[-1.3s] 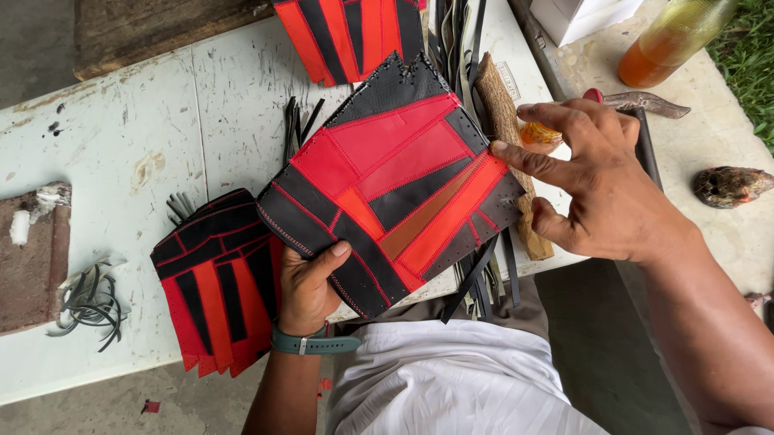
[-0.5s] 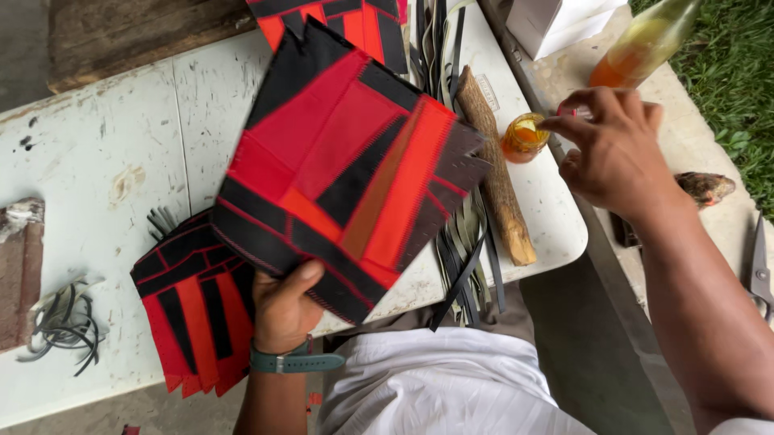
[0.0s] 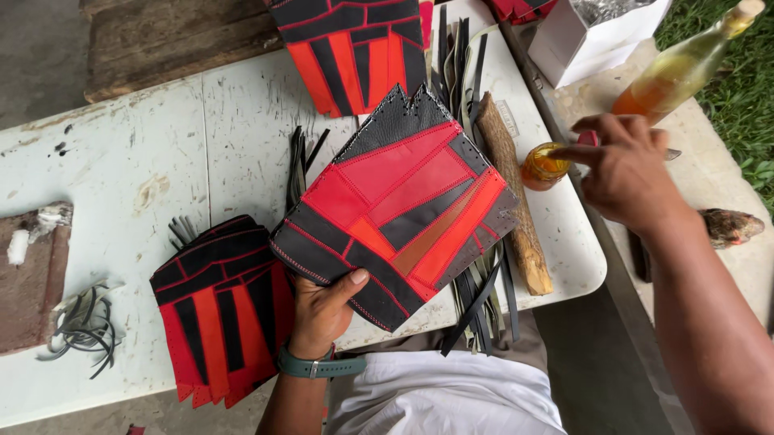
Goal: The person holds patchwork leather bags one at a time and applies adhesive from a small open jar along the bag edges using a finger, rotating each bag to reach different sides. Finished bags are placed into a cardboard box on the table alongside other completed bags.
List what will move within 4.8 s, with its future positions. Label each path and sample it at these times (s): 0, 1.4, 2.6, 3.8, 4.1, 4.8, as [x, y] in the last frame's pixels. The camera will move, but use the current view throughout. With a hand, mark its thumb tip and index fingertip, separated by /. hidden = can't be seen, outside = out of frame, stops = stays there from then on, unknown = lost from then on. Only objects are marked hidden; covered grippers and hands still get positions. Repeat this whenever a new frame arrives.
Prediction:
patchwork leather bag with zipper: [395, 209] [373, 194] [400, 200] [390, 197] [360, 179] [402, 169]
left hand: [363, 275]/[344, 237] [349, 270]/[333, 242] [370, 286]/[356, 253] [362, 279]/[338, 243] [339, 290]/[328, 249] [383, 262]/[374, 232]
right hand: [592, 177]/[552, 158] [578, 168]/[544, 165] [579, 263]/[538, 215] [562, 259]/[531, 209] [588, 218]/[569, 181] [605, 211]/[570, 186]

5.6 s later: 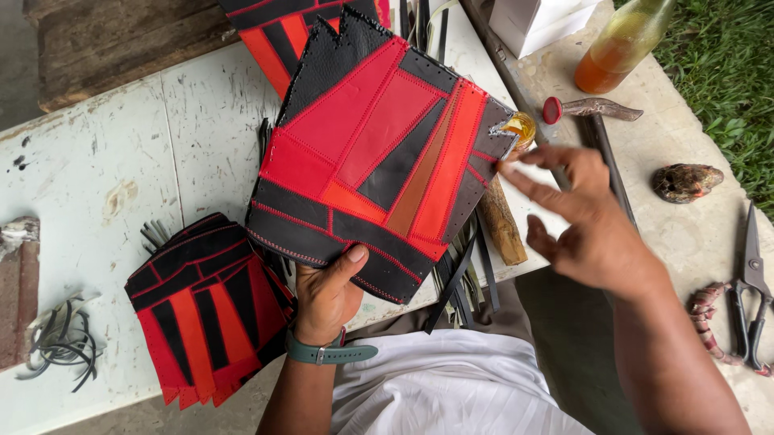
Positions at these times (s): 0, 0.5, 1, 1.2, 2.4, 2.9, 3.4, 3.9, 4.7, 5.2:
patchwork leather bag with zipper: [376, 157] [375, 157] [370, 153] [369, 149] [356, 138] [365, 135] [364, 137] [361, 140] [312, 145] [298, 115]
left hand: [360, 253]/[343, 219] [359, 254]/[343, 222] [357, 248]/[340, 215] [359, 248]/[337, 212] [353, 234]/[335, 202] [359, 232]/[342, 201] [361, 231]/[344, 204] [359, 232]/[345, 209] [328, 233]/[300, 201] [361, 189]/[366, 178]
right hand: [533, 226]/[499, 174] [528, 222]/[502, 168] [506, 248]/[465, 217] [496, 259]/[452, 222] [514, 195]/[505, 148] [480, 275]/[441, 236] [474, 289]/[431, 244] [479, 291]/[429, 260] [520, 230]/[551, 182] [348, 258]/[323, 102]

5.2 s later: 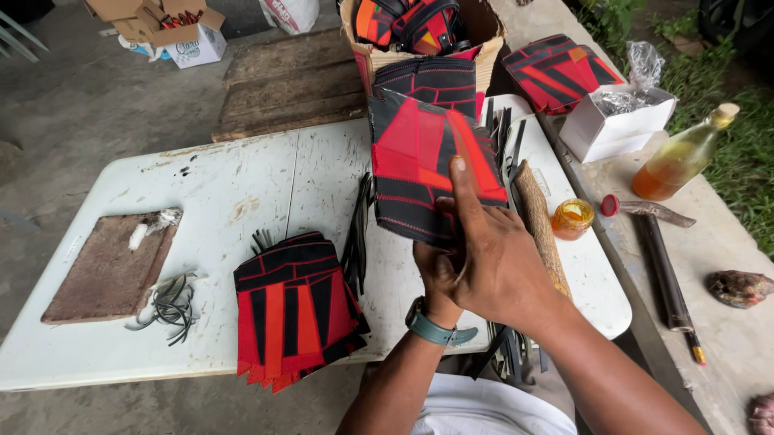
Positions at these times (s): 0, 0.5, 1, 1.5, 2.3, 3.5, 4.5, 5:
patchwork leather bag with zipper: [433, 163] [411, 143] [455, 134] [476, 147] [463, 97] [429, 128] stops
left hand: [454, 225]/[459, 218] [498, 249]/[453, 180] [427, 413]/[457, 335] [406, 362]/[416, 351] [428, 335]/[428, 326] [432, 325]/[428, 319] [431, 328]/[427, 320] [420, 316]/[428, 302]
right hand: [446, 260]/[468, 151] [457, 240]/[448, 124] [507, 121]/[499, 29] [526, 129]/[510, 51] [467, 77]/outside [430, 93]/[409, 10] [423, 84]/[394, 16] [457, 108]/[509, 35]

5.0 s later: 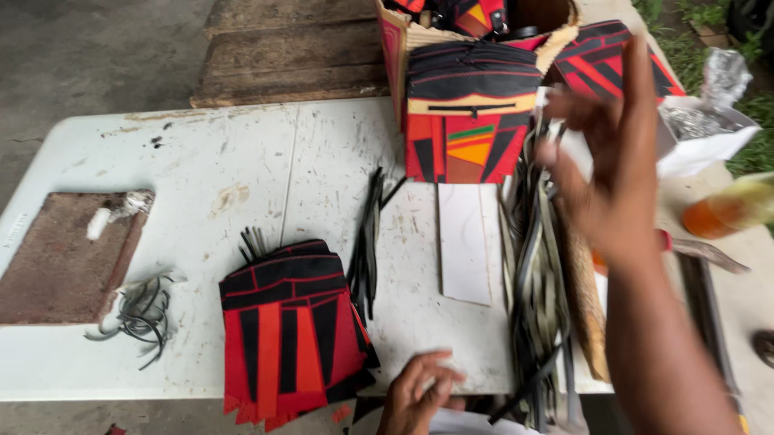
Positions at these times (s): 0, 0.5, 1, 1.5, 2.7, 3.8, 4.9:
red and black striped leather bag: [290, 335] [290, 335] [290, 335] [290, 335] [290, 335] [290, 335] [304, 361]
left hand: [449, 377]/[452, 348] outside outside outside outside outside [298, 328]/[280, 317]
right hand: [546, 148]/[642, 59] outside outside outside outside outside [589, 388]/[665, 348]

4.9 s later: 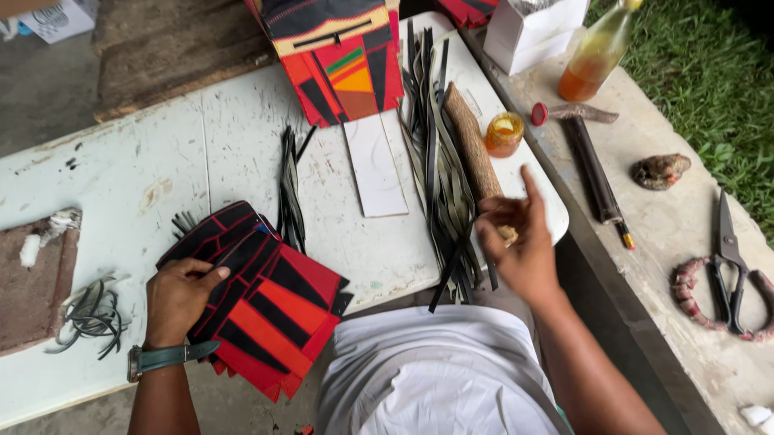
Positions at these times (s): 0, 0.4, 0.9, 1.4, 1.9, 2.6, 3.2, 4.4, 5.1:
red and black striped leather bag: [258, 304] [280, 264] [342, 249] [367, 247] [369, 251] [367, 230] [376, 241] [369, 214] [364, 213]
left hand: [230, 264]/[212, 260] [192, 248]/[175, 250] [264, 249]/[253, 254] [292, 263]/[287, 269] [301, 244]/[295, 250] [431, 217]/[381, 159] [432, 218]/[415, 185] [426, 202]/[413, 184] [421, 191]/[413, 179]
right hand: [479, 230]/[523, 172] [482, 226]/[542, 165] [505, 214]/[570, 152] [431, 220]/[462, 155] [423, 217]/[453, 148] [426, 221]/[455, 149] [437, 216]/[459, 150] [529, 127]/[499, 129] [497, 202]/[468, 170]

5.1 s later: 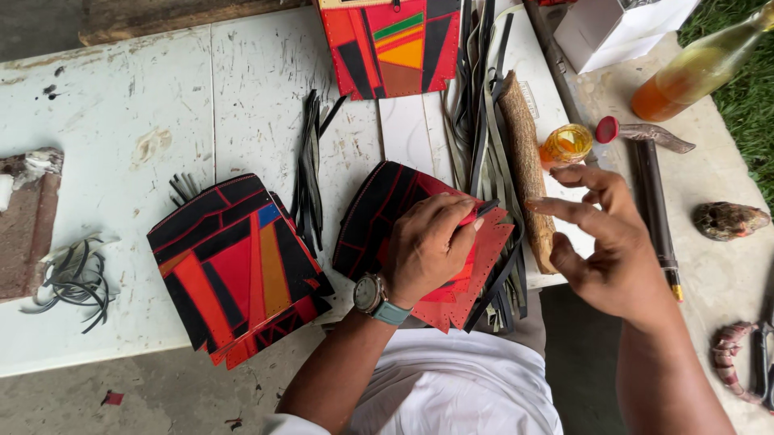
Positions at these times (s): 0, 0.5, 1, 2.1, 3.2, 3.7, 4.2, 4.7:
red and black striped leather bag: [414, 244] [411, 249] [408, 243] [409, 225] [409, 239] [421, 259] [417, 240] [422, 253]
left hand: [475, 220]/[469, 205] [469, 221]/[467, 208] [467, 215]/[463, 208] [466, 196]/[453, 192] [469, 203]/[457, 199] [471, 227]/[457, 218] [386, 163]/[366, 169] [489, 264]/[488, 216]
right hand: [560, 248]/[539, 210] [524, 254]/[488, 216] [559, 208]/[552, 189] [510, 235]/[482, 191] [515, 233]/[513, 184] [510, 253]/[526, 151] [467, 276]/[511, 198] [479, 257]/[537, 189]

